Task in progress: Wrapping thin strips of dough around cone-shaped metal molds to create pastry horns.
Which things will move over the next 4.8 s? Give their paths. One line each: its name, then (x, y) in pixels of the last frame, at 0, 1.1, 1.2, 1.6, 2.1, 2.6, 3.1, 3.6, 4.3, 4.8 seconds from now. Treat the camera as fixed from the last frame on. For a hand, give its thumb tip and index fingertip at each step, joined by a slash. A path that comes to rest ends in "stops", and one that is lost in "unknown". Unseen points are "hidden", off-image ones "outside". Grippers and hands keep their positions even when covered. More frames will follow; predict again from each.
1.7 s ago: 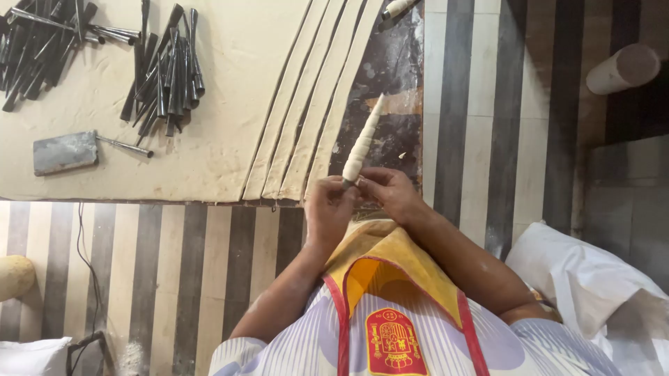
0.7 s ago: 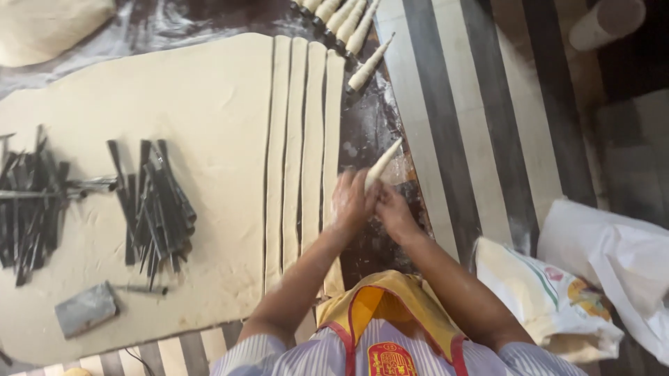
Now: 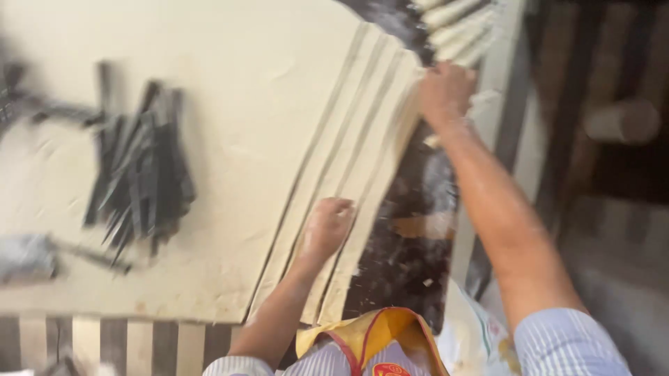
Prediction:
dough-wrapped cone mold: (498, 145) (514, 220) stops
metal cone mold: hidden (186, 132) (211, 196) (365, 318) (384, 316) (374, 319) (354, 345) (354, 320) (380, 331) (385, 341)
thin dough strip: (382, 172) (391, 291) (392, 283) (379, 307) (379, 335) (381, 340) (387, 340) (389, 339) (395, 344) (392, 354)
left hand: (350, 205)/(347, 196) (192, 179)/(179, 187) (248, 206)/(228, 207) (363, 320)/(360, 303) (374, 342)/(372, 332) (349, 338)/(357, 322) (344, 345)/(354, 339) (337, 335)/(347, 312) (355, 348)/(373, 348) (355, 350)/(371, 347)
right hand: (433, 84)/(434, 79) (408, 278)/(402, 275) (409, 274)/(400, 266) (369, 330)/(372, 298) (369, 335)/(362, 319) (399, 319)/(396, 303) (401, 320)/(394, 298) (395, 316)/(387, 301) (420, 314)/(410, 299) (420, 338)/(412, 319)

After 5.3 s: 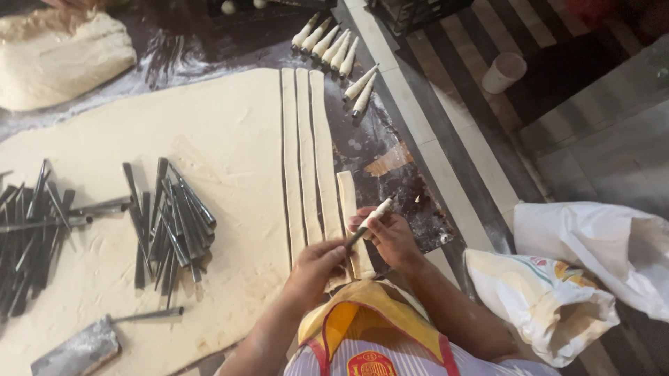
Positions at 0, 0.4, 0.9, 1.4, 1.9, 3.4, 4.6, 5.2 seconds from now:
thin dough strip: (350, 217) (348, 215) (351, 216) (349, 216) (348, 230) (358, 234) (359, 238) (361, 243)
left hand: (340, 249)/(346, 236) (336, 245)/(352, 242) (344, 250)/(345, 237) (328, 243)/(333, 244) (321, 233)/(326, 235) (323, 232)/(322, 229) (319, 231)/(328, 231) (320, 233)/(323, 231)
right hand: (370, 219)/(361, 211) (378, 220)/(366, 216) (369, 223)/(360, 214) (362, 225)/(358, 221) (356, 221)/(352, 213) (345, 225)/(341, 214) (342, 236)/(338, 223) (341, 234)/(336, 222)

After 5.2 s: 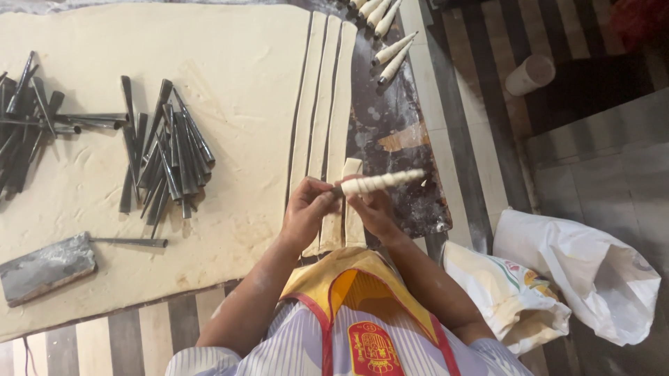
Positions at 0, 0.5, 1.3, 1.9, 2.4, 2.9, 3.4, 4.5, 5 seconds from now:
metal cone mold: (376, 183) (378, 184) (376, 182) (371, 180) (337, 171) (365, 173) (396, 126) (375, 71) (375, 71)
thin dough strip: (353, 211) (355, 215) (352, 219) (351, 220) (345, 219) (327, 233) (327, 233) (338, 211) (359, 183)
left hand: (325, 190)/(329, 189) (327, 190)/(332, 192) (329, 194)/(332, 197) (329, 196)/(328, 197) (336, 204)/(324, 200) (351, 187)/(345, 176) (383, 145)/(379, 135) (177, 162)/(159, 151) (140, 173)/(127, 164)
right hand: (346, 195)/(343, 183) (347, 197)/(344, 183) (348, 198)/(343, 184) (344, 203)/(339, 187) (329, 208)/(326, 195) (350, 200)/(343, 195) (377, 164)/(372, 158) (333, 204)/(338, 197) (357, 189)/(361, 175)

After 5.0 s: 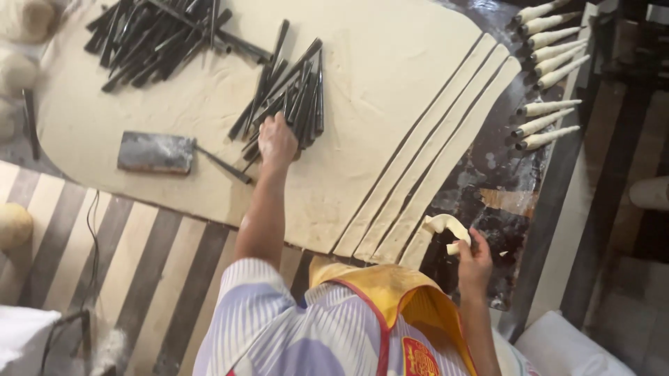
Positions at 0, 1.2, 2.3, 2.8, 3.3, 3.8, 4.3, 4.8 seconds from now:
metal cone mold: (270, 117) (395, 187) (447, 233) (445, 234) (436, 245) (440, 245) (433, 240) (439, 238)
thin dough strip: (450, 228) (450, 224) (400, 254) (428, 229) (416, 236) (418, 239) (412, 246) (411, 248)
left hand: (286, 129)/(280, 116) (377, 205)/(387, 187) (428, 246)/(432, 241) (431, 243)/(440, 228) (431, 251)/(437, 241) (424, 251)/(426, 240) (415, 254)/(421, 242) (424, 250)/(431, 240)
right hand: (461, 240)/(471, 228) (502, 237)/(495, 227) (429, 248)/(422, 242) (474, 242)/(467, 234) (475, 251)/(469, 241) (471, 241)/(468, 227) (465, 239)/(458, 230) (459, 237)/(454, 226)

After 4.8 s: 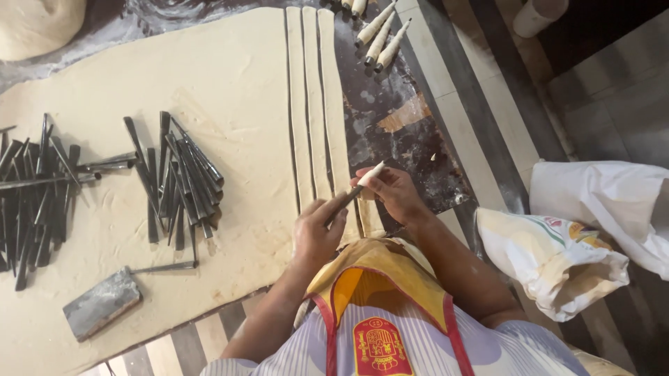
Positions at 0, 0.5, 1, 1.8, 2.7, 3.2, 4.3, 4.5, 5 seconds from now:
metal cone mold: (353, 193) (356, 186) (352, 191) (354, 185) (365, 180) (378, 183) (382, 181) (382, 179) (377, 177)
thin dough strip: (368, 209) (370, 213) (370, 214) (369, 212) (366, 213) (373, 216) (379, 217) stops
left hand: (344, 214)/(347, 200) (338, 209)/(345, 207) (332, 210)/(337, 207) (315, 197)/(329, 198) (327, 195)/(325, 191) (331, 197)/(332, 197) (337, 201)/(334, 194) (335, 195)/(335, 192) (332, 195)/(341, 196)
right hand: (369, 180)/(361, 173) (362, 180)/(353, 176) (359, 183)/(351, 180) (357, 186)/(350, 174) (352, 192)/(347, 179) (356, 200)/(350, 185) (352, 199)/(347, 186) (355, 198)/(351, 184) (358, 199)/(356, 186)

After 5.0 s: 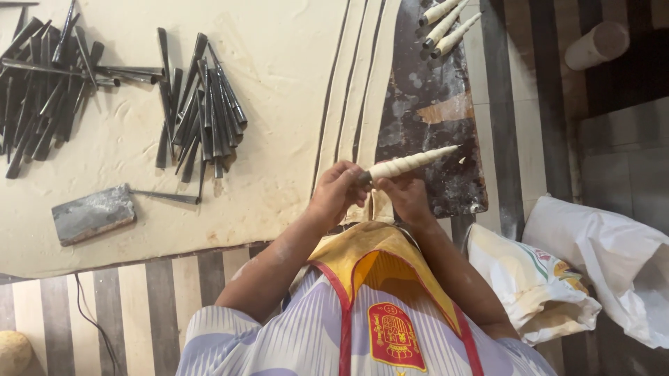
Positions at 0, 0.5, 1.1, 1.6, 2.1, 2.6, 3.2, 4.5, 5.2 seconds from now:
metal cone mold: (406, 164) (409, 154) (403, 160) (387, 163) (426, 134) (485, 83) hidden hidden hidden
metal cone mold: hidden hidden hidden hidden hidden hidden hidden (221, 119) (323, 115)
thin dough strip: (382, 204) (380, 203) (377, 208) (369, 217) (367, 209) (367, 209) (367, 209) (437, 160) (417, 158)
left hand: (355, 171)/(363, 173) (366, 178)/(363, 171) (370, 184)/(361, 173) (380, 183)/(374, 161) (417, 153)/(412, 131) (469, 98)/(470, 77) (446, 65)/(445, 47) (230, 123)/(212, 114) (315, 139)/(316, 132)
right hand: (380, 181)/(380, 168) (380, 176)/(378, 160) (377, 184)/(374, 174) (370, 193)/(365, 186) (406, 163)/(398, 157) (450, 114)/(445, 109) (429, 144)/(427, 145) (467, 126)/(463, 124) (439, 123)/(431, 121)

